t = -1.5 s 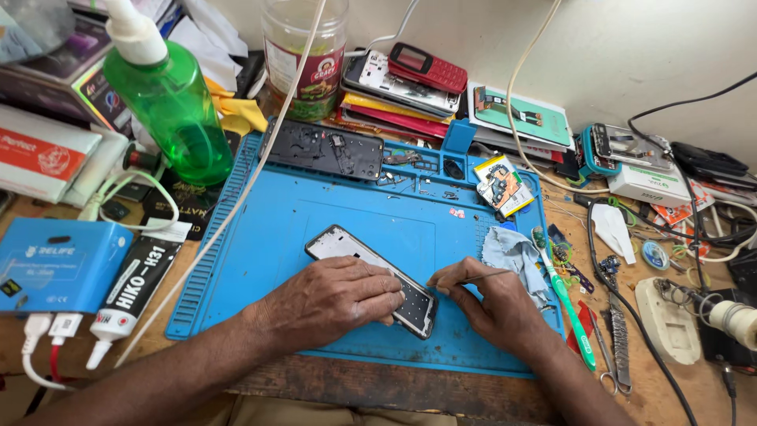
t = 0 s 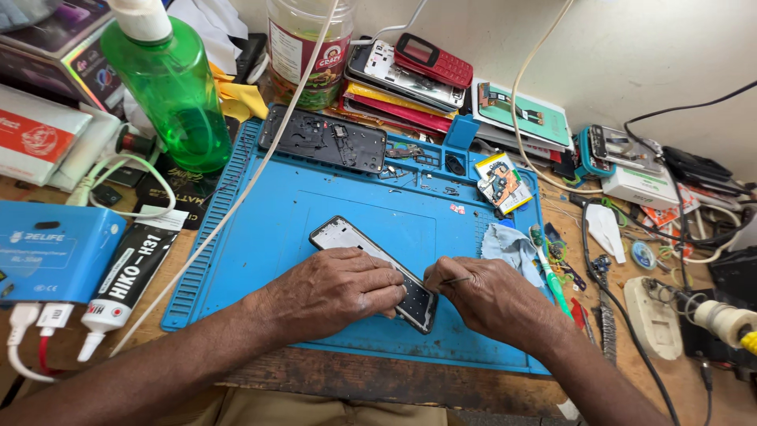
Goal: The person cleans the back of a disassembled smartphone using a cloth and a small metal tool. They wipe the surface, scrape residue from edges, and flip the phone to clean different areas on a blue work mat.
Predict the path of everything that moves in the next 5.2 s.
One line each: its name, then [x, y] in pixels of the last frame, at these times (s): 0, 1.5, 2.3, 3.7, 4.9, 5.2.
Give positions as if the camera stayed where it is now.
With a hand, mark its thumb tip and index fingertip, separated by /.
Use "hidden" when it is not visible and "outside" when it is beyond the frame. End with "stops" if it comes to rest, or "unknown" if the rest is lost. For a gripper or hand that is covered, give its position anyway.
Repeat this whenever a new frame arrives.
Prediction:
disassembled smartphone frame: [374, 273] [372, 276] [370, 279] [366, 285] [376, 289] [366, 301]
thin metal scraping tool: [455, 280] [478, 328] [442, 311] [433, 315] [482, 342] [458, 373]
left hand: [385, 310]/[395, 296] [387, 316]/[398, 296] [385, 319]/[396, 299] [379, 327]/[381, 310] [386, 352]/[380, 286] [369, 357]/[386, 275]
right hand: [445, 291]/[438, 280] [453, 309]/[452, 301] [442, 294]/[445, 290] [439, 298]/[444, 294] [458, 307]/[462, 296] [498, 313]/[504, 291]

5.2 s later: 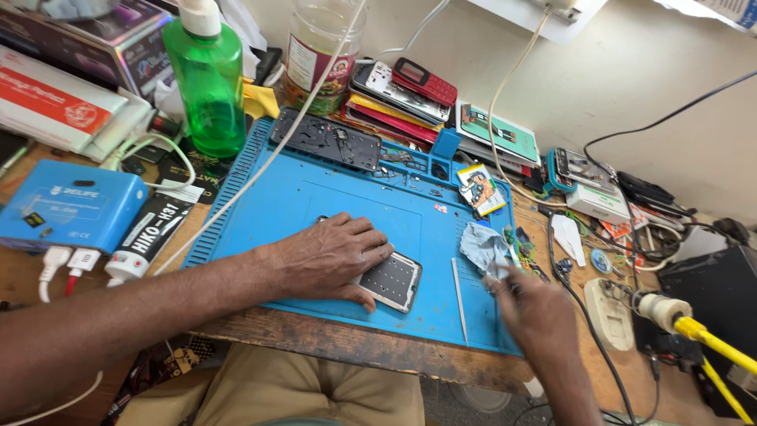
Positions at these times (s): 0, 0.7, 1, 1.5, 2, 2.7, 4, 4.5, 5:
disassembled smartphone frame: [371, 267] [365, 269] [366, 262] [365, 262] [364, 259] [364, 260] [371, 259] [359, 247] [367, 253]
light blue cleaning cloth: [485, 248] [340, 225] [478, 249] [466, 263] [468, 250] [327, 213] [316, 228] [337, 204] [397, 280]
left hand: [373, 315]/[389, 247] [334, 289]/[336, 202] [330, 284]/[332, 205] [331, 285]/[331, 205] [331, 280]/[331, 205] [335, 285]/[330, 193] [321, 277]/[327, 182] [320, 272]/[322, 174] [324, 278]/[323, 180]
right hand: [485, 291]/[492, 274] [353, 232]/[356, 227] [479, 262]/[483, 258] [483, 276]/[477, 268] [475, 263]/[477, 260] [335, 215]/[339, 210] [344, 258]/[327, 243] [319, 275]/[324, 216] [403, 355]/[400, 276]

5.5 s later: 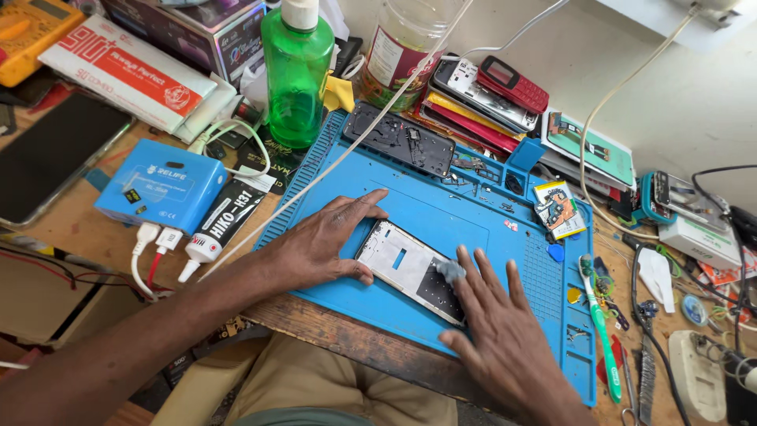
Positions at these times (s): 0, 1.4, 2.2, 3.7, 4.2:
disassembled smartphone frame: [416, 272] [418, 262] [427, 267] [432, 268] [423, 270]
light blue cleaning cloth: [451, 272] [521, 300] [466, 310] [537, 331] [556, 342]
left hand: [369, 285]/[381, 190] [373, 279]/[392, 189] [407, 304]/[436, 230] [433, 304]/[460, 266] [462, 301]/[474, 277]
right hand: [433, 336]/[454, 269] [535, 327]/[525, 295] [487, 354]/[470, 303] [545, 348]/[542, 328] [558, 357]/[557, 341]

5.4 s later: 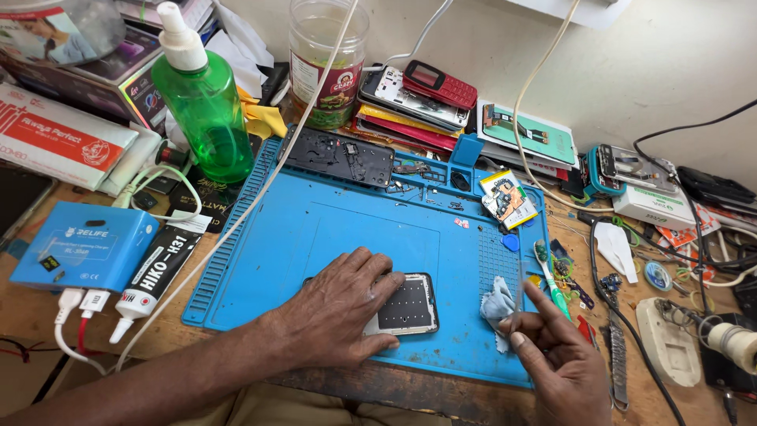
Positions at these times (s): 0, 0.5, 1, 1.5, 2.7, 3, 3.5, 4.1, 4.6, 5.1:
disassembled smartphone frame: [375, 304] [384, 288] [379, 286] [380, 286] [386, 286] stops
thin metal scraping tool: [519, 296] [482, 281] [451, 278] [449, 278] [460, 269] [457, 271] [470, 262] [485, 269] [449, 306] [405, 293]
left hand: [395, 348]/[396, 278] [390, 328]/[390, 262] [391, 324]/[389, 257] [390, 325]/[390, 256] [387, 327]/[394, 252] [388, 325]/[395, 251] [389, 327]/[395, 254] [391, 337]/[409, 246] [359, 346]/[352, 260] [352, 353]/[335, 264]
right hand: [514, 337]/[526, 288] [455, 277]/[460, 269] [433, 276]/[428, 257] [433, 277]/[427, 262] [442, 273]/[437, 257] [439, 271]/[436, 258] [460, 265]/[456, 250] [471, 268]/[466, 256] [425, 291]/[421, 275] [403, 309]/[398, 287]

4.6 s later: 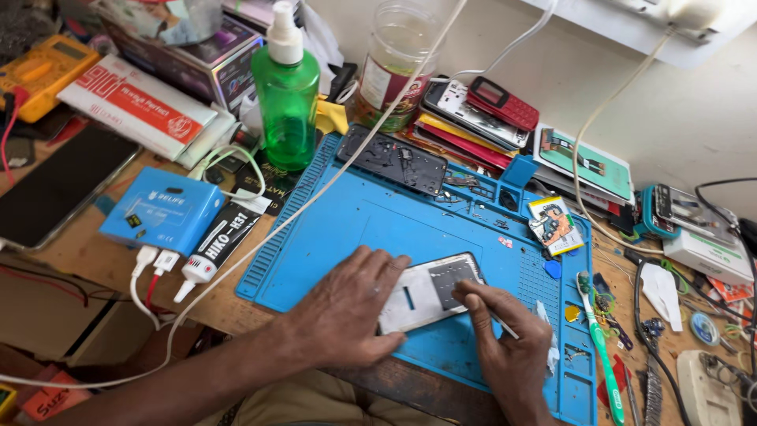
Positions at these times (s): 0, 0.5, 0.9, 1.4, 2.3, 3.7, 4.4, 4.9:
disassembled smartphone frame: [426, 293] [432, 291] [427, 292] [427, 287] [435, 291] [442, 278] stops
thin metal scraping tool: [494, 317] [452, 299] [447, 283] [437, 292] [420, 293] [430, 287] [434, 283] [435, 259]
left hand: [398, 341]/[401, 258] [391, 346]/[386, 258] [389, 346]/[384, 258] [388, 342]/[383, 251] [393, 346]/[385, 243] [389, 317]/[386, 220] stops
right hand: [469, 300]/[466, 283] [443, 313]/[441, 291] [434, 292]/[430, 280] [420, 305]/[414, 293] [415, 294]/[403, 282] [407, 281]/[399, 262] [407, 275]/[401, 262] [409, 263]/[403, 255]

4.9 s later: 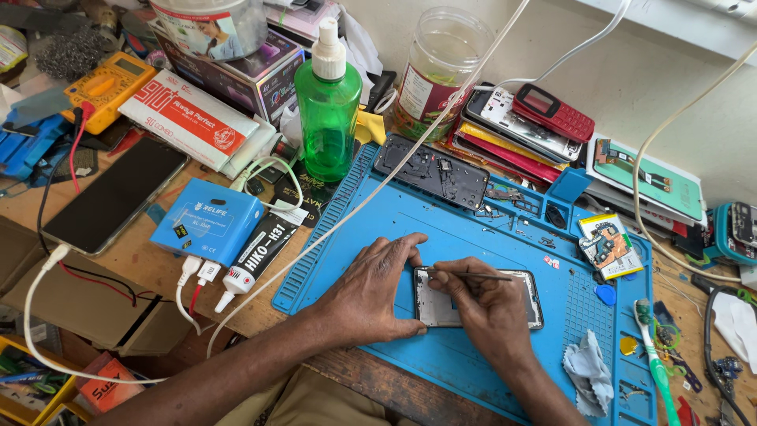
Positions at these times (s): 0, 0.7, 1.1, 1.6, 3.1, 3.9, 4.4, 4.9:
disassembled smartphone frame: [478, 298] [468, 292] [469, 292] [468, 293] [462, 286] [470, 280] stops
thin metal scraping tool: [471, 276] [454, 289] [453, 286] [451, 285] [467, 300] [476, 301] [463, 313] [466, 311]
left hand: [418, 334]/[421, 239] [418, 330]/[419, 236] [417, 330]/[420, 236] [417, 331]/[419, 235] [421, 331]/[412, 243] [436, 335]/[416, 248] [428, 329]/[416, 247] [430, 329]/[416, 247]
right hand: [443, 279]/[437, 271] [429, 284]/[425, 270] [432, 281]/[425, 275] [427, 278]/[427, 270] [439, 286]/[436, 272] [443, 287]/[443, 276] [433, 295]/[435, 285] [437, 294]/[438, 286]

